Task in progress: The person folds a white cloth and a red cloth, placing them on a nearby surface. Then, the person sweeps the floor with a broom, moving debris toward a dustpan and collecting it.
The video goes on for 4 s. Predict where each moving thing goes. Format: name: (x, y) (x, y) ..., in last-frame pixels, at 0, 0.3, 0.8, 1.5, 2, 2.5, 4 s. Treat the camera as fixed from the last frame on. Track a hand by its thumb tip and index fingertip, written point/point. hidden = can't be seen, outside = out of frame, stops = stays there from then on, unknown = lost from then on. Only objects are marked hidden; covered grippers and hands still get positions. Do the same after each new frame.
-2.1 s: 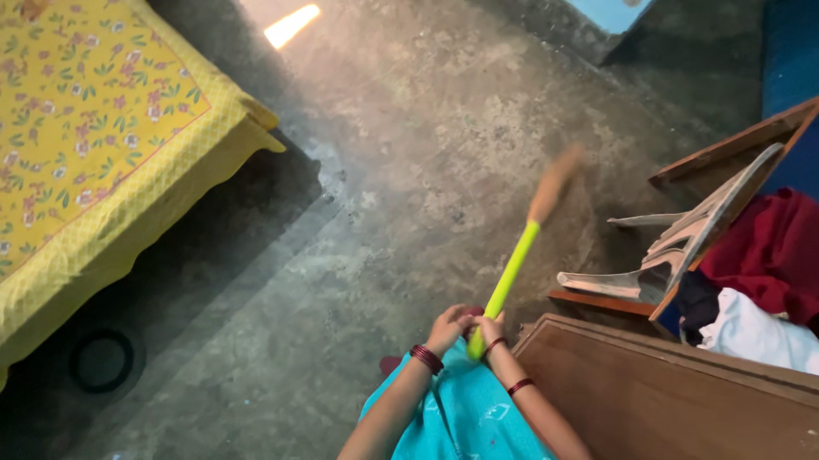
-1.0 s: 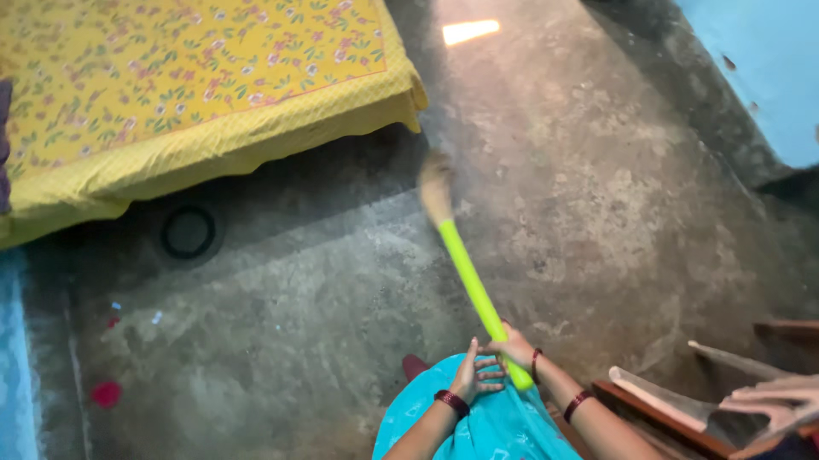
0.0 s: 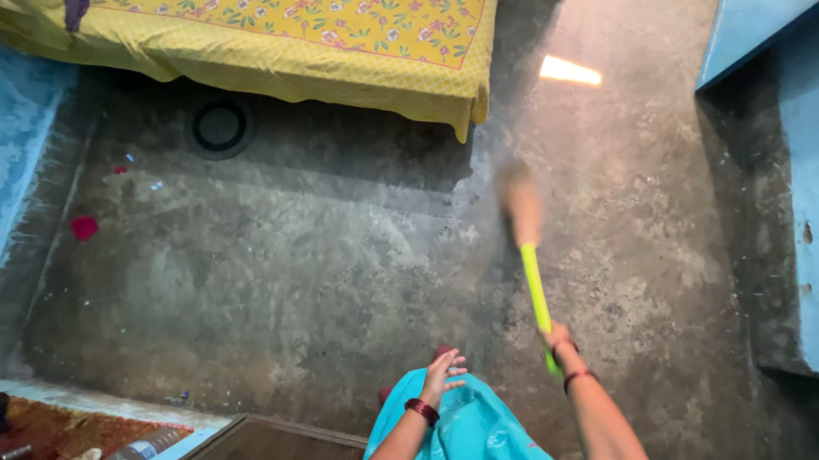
grass broom with green handle: (529, 256) (483, 240) (374, 402) (414, 244) (345, 327) (458, 238) (226, 214)
left hand: (454, 344)/(463, 342) (449, 354)/(452, 356) (459, 367)/(462, 372) (437, 353)/(444, 353) (425, 369)/(435, 365) (377, 348)/(389, 347) (287, 302)/(307, 303)
right hand: (531, 317)/(537, 315) (505, 341)/(511, 328) (468, 391)/(470, 389) (460, 335)/(465, 334) (427, 359)/(431, 354) (453, 305)/(457, 319) (295, 285)/(308, 284)

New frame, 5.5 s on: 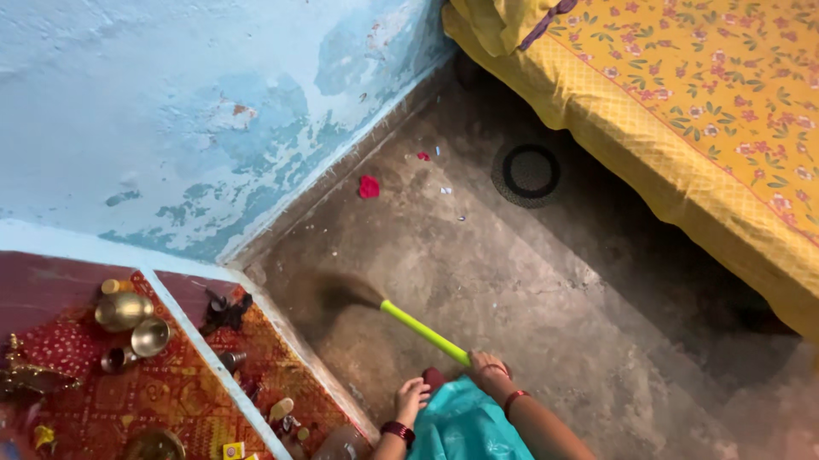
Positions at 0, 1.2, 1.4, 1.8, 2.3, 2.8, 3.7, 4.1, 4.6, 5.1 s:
grass broom with green handle: (390, 309) (437, 255) (439, 263) (448, 272) (446, 276) (446, 259) (429, 264) (430, 268) (433, 265) (436, 263)
tiny dark blue and white item: (462, 218) (462, 218) (462, 218) (462, 218) (483, 218) hidden hidden (305, 378) hidden hidden
left hand: (427, 371)/(430, 367) (482, 260)/(480, 258) (487, 258)/(482, 252) (502, 246)/(494, 229) (493, 235)/(487, 219) (478, 230)/(472, 221) (309, 340)/(290, 349) (323, 340)/(305, 349) (421, 275)/(397, 279) (426, 279)/(403, 282)
right hand: (461, 367)/(466, 362) (532, 288)/(532, 286) (534, 288)/(534, 285) (540, 281)/(538, 274) (540, 286)/(539, 277) (537, 272)/(546, 260) (523, 267)/(531, 257) (522, 273)/(528, 263) (524, 263)/(524, 257) (484, 210)/(478, 197)

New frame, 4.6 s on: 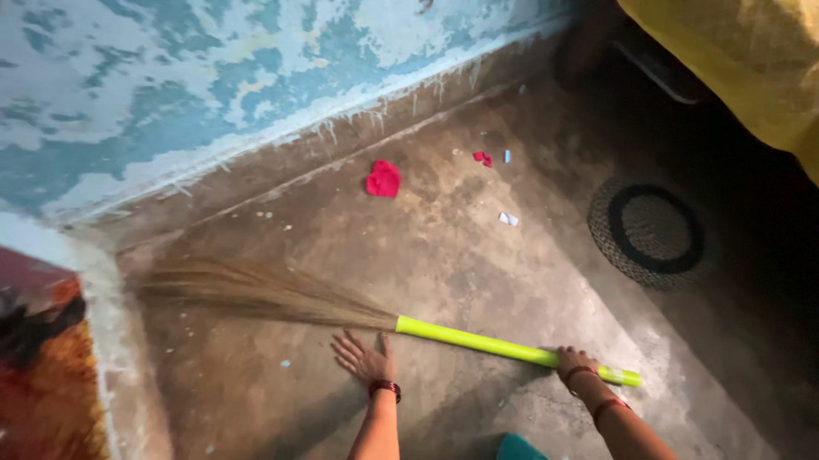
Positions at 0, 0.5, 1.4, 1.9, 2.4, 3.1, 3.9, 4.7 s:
grass broom with green handle: (407, 326) (415, 322) (415, 322) (415, 322) (415, 322) (415, 322) (379, 313) (529, 241)
red cloth: (383, 179) (383, 179) (383, 179) (433, 183) (470, 250) (484, 335) (444, 355) (461, 350)
small white scrap: (509, 218) (509, 218) (399, 173) hidden hidden (489, 322) (447, 342) (461, 338)
left hand: (383, 329)/(341, 324) (390, 337)/(351, 332) (390, 339)/(351, 336) (393, 336)/(348, 333) (384, 333)/(345, 325) (467, 306)/(468, 295) (437, 307)/(438, 299) (449, 305)/(450, 296)
right hand: (555, 361)/(556, 349) (512, 255)/(509, 232) (402, 201)/(397, 182) (443, 201)/(444, 192) (483, 258)/(478, 251) (479, 319)/(471, 301) (468, 350)/(464, 330) (517, 321)/(523, 316)

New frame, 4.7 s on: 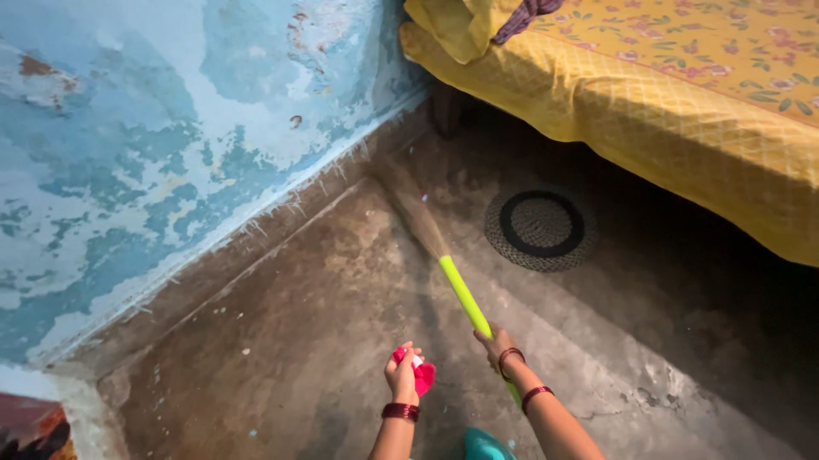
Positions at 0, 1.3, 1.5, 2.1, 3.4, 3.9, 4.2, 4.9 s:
grass broom with green handle: (448, 266) (641, 268) (667, 274) outside outside outside outside outside
red cloth: (418, 372) (487, 327) (492, 320) (427, 399) outside outside outside hidden
small white scrap: (416, 362) (487, 317) (491, 307) hidden hidden hidden hidden hidden
left hand: (411, 345)/(410, 338) (483, 303)/(482, 298) (486, 293)/(486, 287) (425, 321)/(423, 326) outside outside outside outside
right hand: (472, 335)/(478, 330) (593, 308)/(595, 310) (598, 349)/(613, 343) (722, 437)/(728, 450) (505, 5)/(496, 19) (483, 21)/(472, 27) outside (372, 44)/(389, 68)

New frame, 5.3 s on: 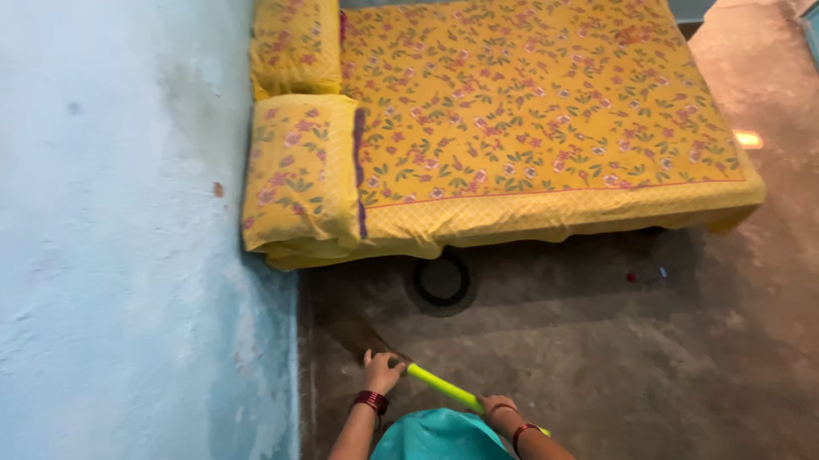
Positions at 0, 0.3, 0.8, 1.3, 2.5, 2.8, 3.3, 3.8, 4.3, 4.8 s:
grass broom with green handle: (417, 372) (473, 308) (481, 270) (504, 282) (526, 286) stops
round black and grey woven mat: (442, 280) (442, 280) (442, 280) (442, 280) (442, 280) (503, 318) (641, 360) (653, 365) (639, 330) (625, 318)
left hand: (408, 357)/(399, 349) (437, 341)/(430, 336) (457, 349)/(453, 348) (445, 334)/(443, 334) (458, 302)/(444, 310) (501, 317)/(499, 325) (491, 336)/(492, 341) (525, 337)/(526, 340) (537, 329)/(538, 333) (547, 323)/(548, 326)
right hand: (480, 407)/(471, 384) (529, 366)/(531, 351) (514, 366)/(524, 359) (514, 367)/(525, 367) (508, 327)/(514, 327) (520, 322)/(516, 324) (620, 353)/(617, 358) (655, 361)/(657, 362) (657, 348)/(660, 349) (639, 335)/(642, 333)

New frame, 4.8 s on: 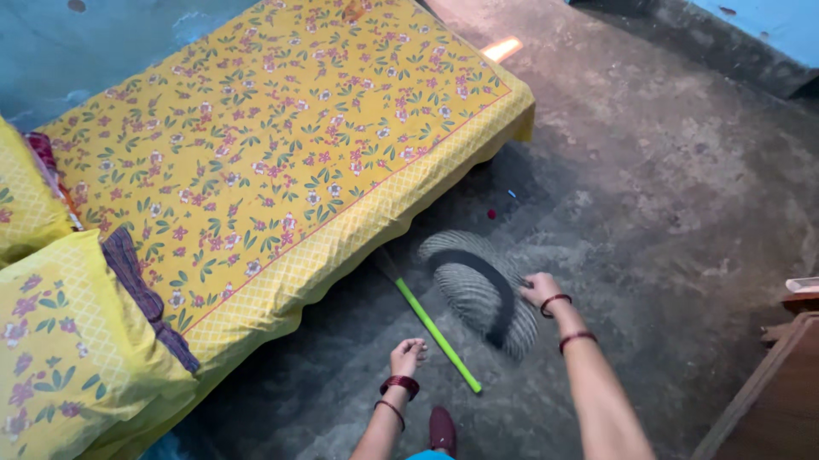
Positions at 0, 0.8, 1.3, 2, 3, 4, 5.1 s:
grass broom with green handle: (403, 287) (403, 287) (403, 287) (406, 292) (406, 292) (455, 301) (495, 354)
round black and grey woven mat: (477, 291) (468, 309) (457, 308) (396, 346) (393, 359) (344, 378) (342, 354)
left hand: (424, 335)/(428, 335) (439, 326)/(441, 323) (442, 351)/(440, 315) (387, 366)/(380, 362) (383, 372)/(378, 373) (341, 389)/(329, 392) (334, 371)/(324, 371)
right hand: (505, 288)/(508, 281) (484, 313)/(484, 306) (455, 338)/(452, 331) (468, 377)/(461, 369) (460, 383)/(458, 361) (507, 396)/(499, 373) (579, 442)/(584, 428)

